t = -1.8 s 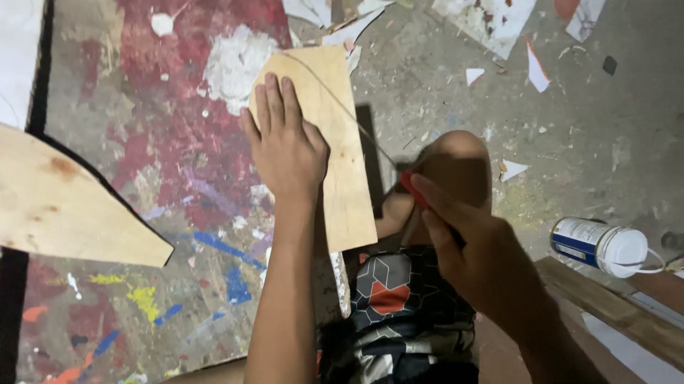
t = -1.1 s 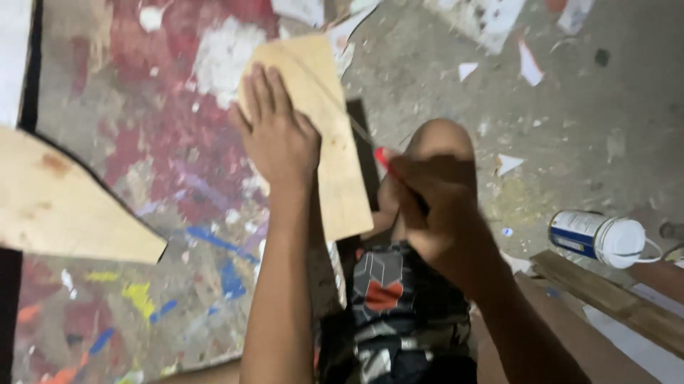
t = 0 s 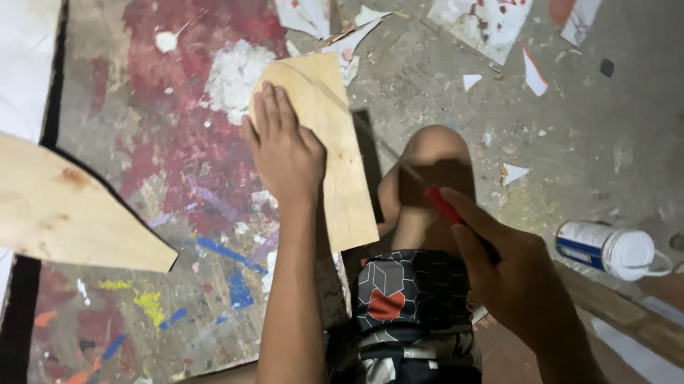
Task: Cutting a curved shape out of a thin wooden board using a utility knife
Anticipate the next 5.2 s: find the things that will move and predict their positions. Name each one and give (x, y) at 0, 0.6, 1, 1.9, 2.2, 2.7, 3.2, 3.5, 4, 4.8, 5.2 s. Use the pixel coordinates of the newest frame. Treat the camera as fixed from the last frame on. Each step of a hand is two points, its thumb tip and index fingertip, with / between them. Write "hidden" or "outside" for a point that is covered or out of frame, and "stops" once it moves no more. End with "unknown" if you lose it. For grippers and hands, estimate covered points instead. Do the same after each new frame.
partly cut plywood board: (329, 149) (327, 148) (328, 146) (328, 141) (327, 145) (327, 149) (309, 126) (317, 147) (288, 121) (310, 116) (306, 112)
red-handled saw knife: (430, 190) (405, 181) (385, 164) (358, 130) (376, 171) (321, 90) (306, 78) (316, 95) (307, 92) (287, 90) (243, 89)
left hand: (300, 127)/(278, 88) (299, 125)/(279, 85) (298, 123)/(277, 83) (302, 123)/(277, 83) (300, 117)/(277, 79) (298, 119)/(279, 79) (302, 115)/(283, 80) (313, 155)/(301, 116) (312, 172)/(297, 138) (306, 165)/(288, 141) (309, 169)/(297, 149)
right hand: (460, 234)/(445, 192) (428, 220)/(411, 180) (411, 208)/(385, 166) (371, 154)/(364, 128) (398, 205)/(379, 171) (331, 113)/(322, 87) (308, 113)/(301, 79) (318, 139)/(304, 100) (284, 134)/(311, 141) (276, 139)/(302, 145) (258, 143)/(274, 125)

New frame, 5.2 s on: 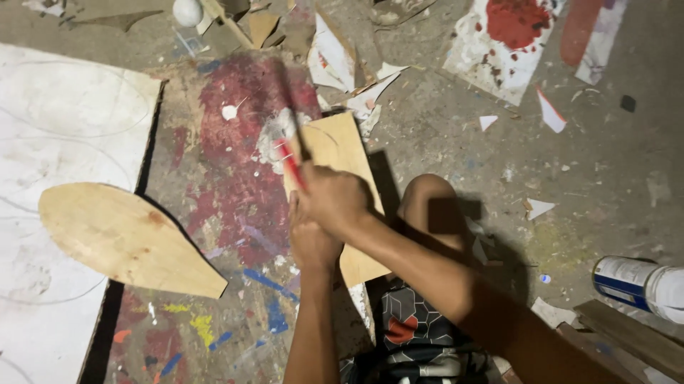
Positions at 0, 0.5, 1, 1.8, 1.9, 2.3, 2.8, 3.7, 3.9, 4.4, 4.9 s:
partly cut plywood board: (333, 162) (337, 192) (346, 191) (339, 188) (342, 189) (338, 187) (341, 189) (342, 188) (343, 188) (339, 187) (337, 186)
red-handled saw knife: (285, 149) (445, 141) (441, 227) (417, 228) (407, 219) (339, 149) (392, 213) (411, 225) (398, 217) (397, 210) (350, 160)
left hand: (336, 209)/(326, 192) (325, 199)/(307, 172) (328, 198)/(312, 168) (341, 198)/(323, 167) stops
right hand: (296, 190)/(309, 176) (424, 184)/(428, 196) (467, 262)/(465, 232) (445, 271)/(417, 227) (441, 256)/(410, 217) (348, 167)/(341, 144) (402, 242)/(393, 209) (439, 266)/(414, 225) (414, 245)/(402, 213) (412, 233)/(402, 205) (357, 170)/(351, 155)

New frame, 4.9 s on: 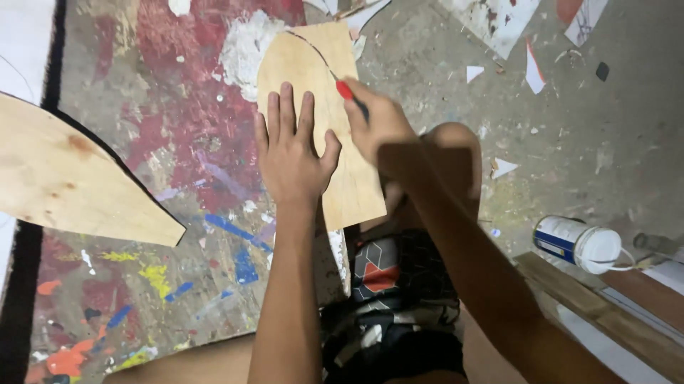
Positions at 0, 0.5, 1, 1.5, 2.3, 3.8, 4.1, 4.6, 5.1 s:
partly cut plywood board: (323, 119) (333, 124) (324, 112) (325, 111) (317, 110) (317, 106) (317, 106) (323, 108) (318, 106)
red-handled saw knife: (342, 87) (400, 147) (380, 131) (383, 119) (328, 72) (327, 70) (332, 73) (402, 147) (333, 72)
left hand: (329, 131)/(310, 92) (337, 132)/(320, 93) (328, 123)/(303, 79) stops
right hand: (350, 101)/(343, 81) (418, 166)/(404, 145) (390, 171)/(383, 131) (399, 150)/(380, 113) (331, 108)/(330, 68) (327, 115)/(331, 66) (335, 108)/(335, 67) (427, 203)/(410, 146) (337, 91)/(326, 64)

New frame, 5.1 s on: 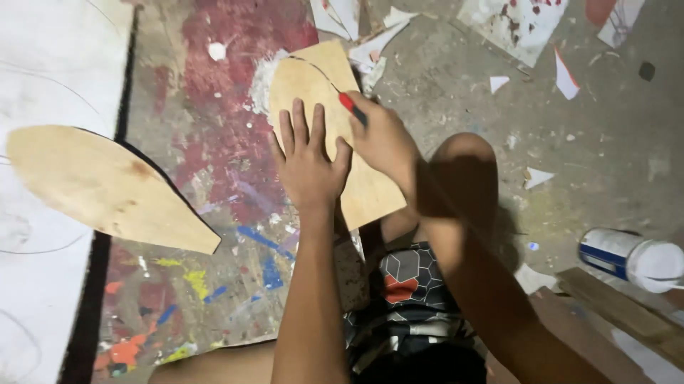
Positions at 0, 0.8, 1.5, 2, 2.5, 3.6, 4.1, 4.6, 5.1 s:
red-handled saw knife: (345, 100) (350, 109) (351, 110) (352, 107) (358, 115) (346, 100) stops
right hand: (350, 117)/(339, 94) (354, 138)/(353, 103) (354, 145)/(355, 103) (360, 131)/(353, 102) (370, 147)/(357, 111) (352, 115)/(343, 90) (348, 128)/(343, 94) stops

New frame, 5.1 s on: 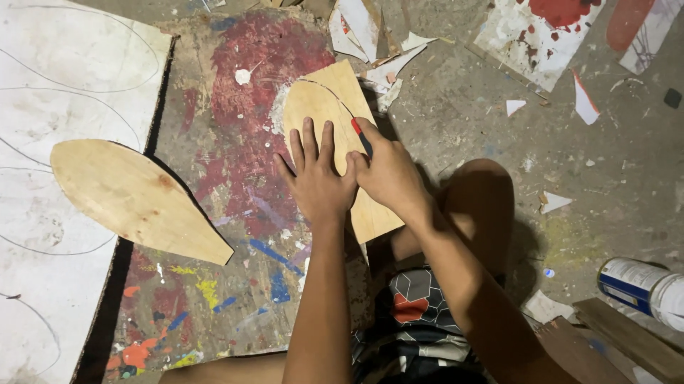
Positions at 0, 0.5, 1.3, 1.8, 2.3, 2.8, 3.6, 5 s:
partly cut plywood board: (342, 147) (345, 145) (350, 153) (348, 149) (348, 152) (342, 147) (334, 142) (415, 163)
red-handled saw knife: (356, 126) (359, 127) (359, 141) (360, 142) (360, 137) (353, 138) (350, 135) (437, 175)
left hand: (350, 156)/(329, 122) (351, 158)/(329, 122) (352, 161)/(344, 126) (349, 161)/(341, 129) (347, 160)/(340, 130) (344, 156)/(340, 134) (332, 152)/(309, 130) (432, 244)/(406, 212)
right hand: (355, 158)/(357, 119) (368, 156)/(363, 122) (354, 172)/(356, 133) (355, 174)/(368, 145) (348, 158)/(358, 168) (341, 159)/(360, 162) (341, 149)/(333, 158) (433, 200)/(433, 200)

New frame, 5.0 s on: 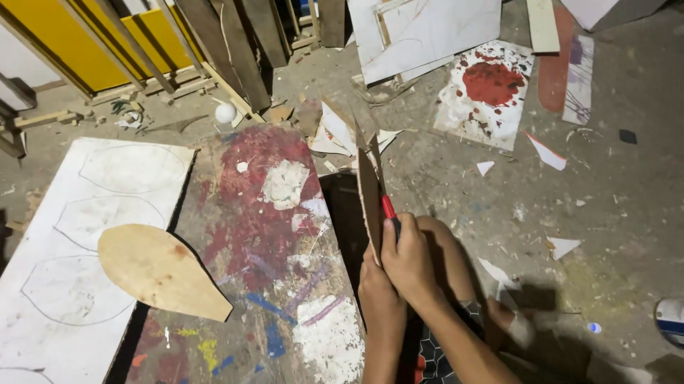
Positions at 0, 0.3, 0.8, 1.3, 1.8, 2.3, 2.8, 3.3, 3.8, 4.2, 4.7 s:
partly cut plywood board: (369, 197) (352, 232) (388, 209) (378, 205) (411, 223) (336, 233) (327, 222) (331, 209) stops
red-handled saw knife: (387, 203) (380, 215) (408, 195) (391, 200) (376, 218) (436, 202) (437, 232) (405, 235) (390, 233) (386, 231) (406, 231)
left hand: (399, 264)/(373, 241) (356, 269)/(343, 256) (389, 274)/(388, 257) (399, 268)/(385, 246) (408, 273)/(382, 255) (324, 244)/(309, 238) (308, 247)/(294, 217) (329, 205)/(309, 183) (317, 206)/(308, 183) stops
right hand: (388, 223)/(391, 226) (385, 232)/(391, 238) (394, 226)/(399, 226) (372, 263)/(377, 244) (378, 283)/(383, 262) (434, 247)/(428, 238) (458, 280)/(446, 272) (425, 267)/(422, 283) (417, 266)/(393, 232) (408, 264)/(396, 231) (431, 257)/(422, 229)

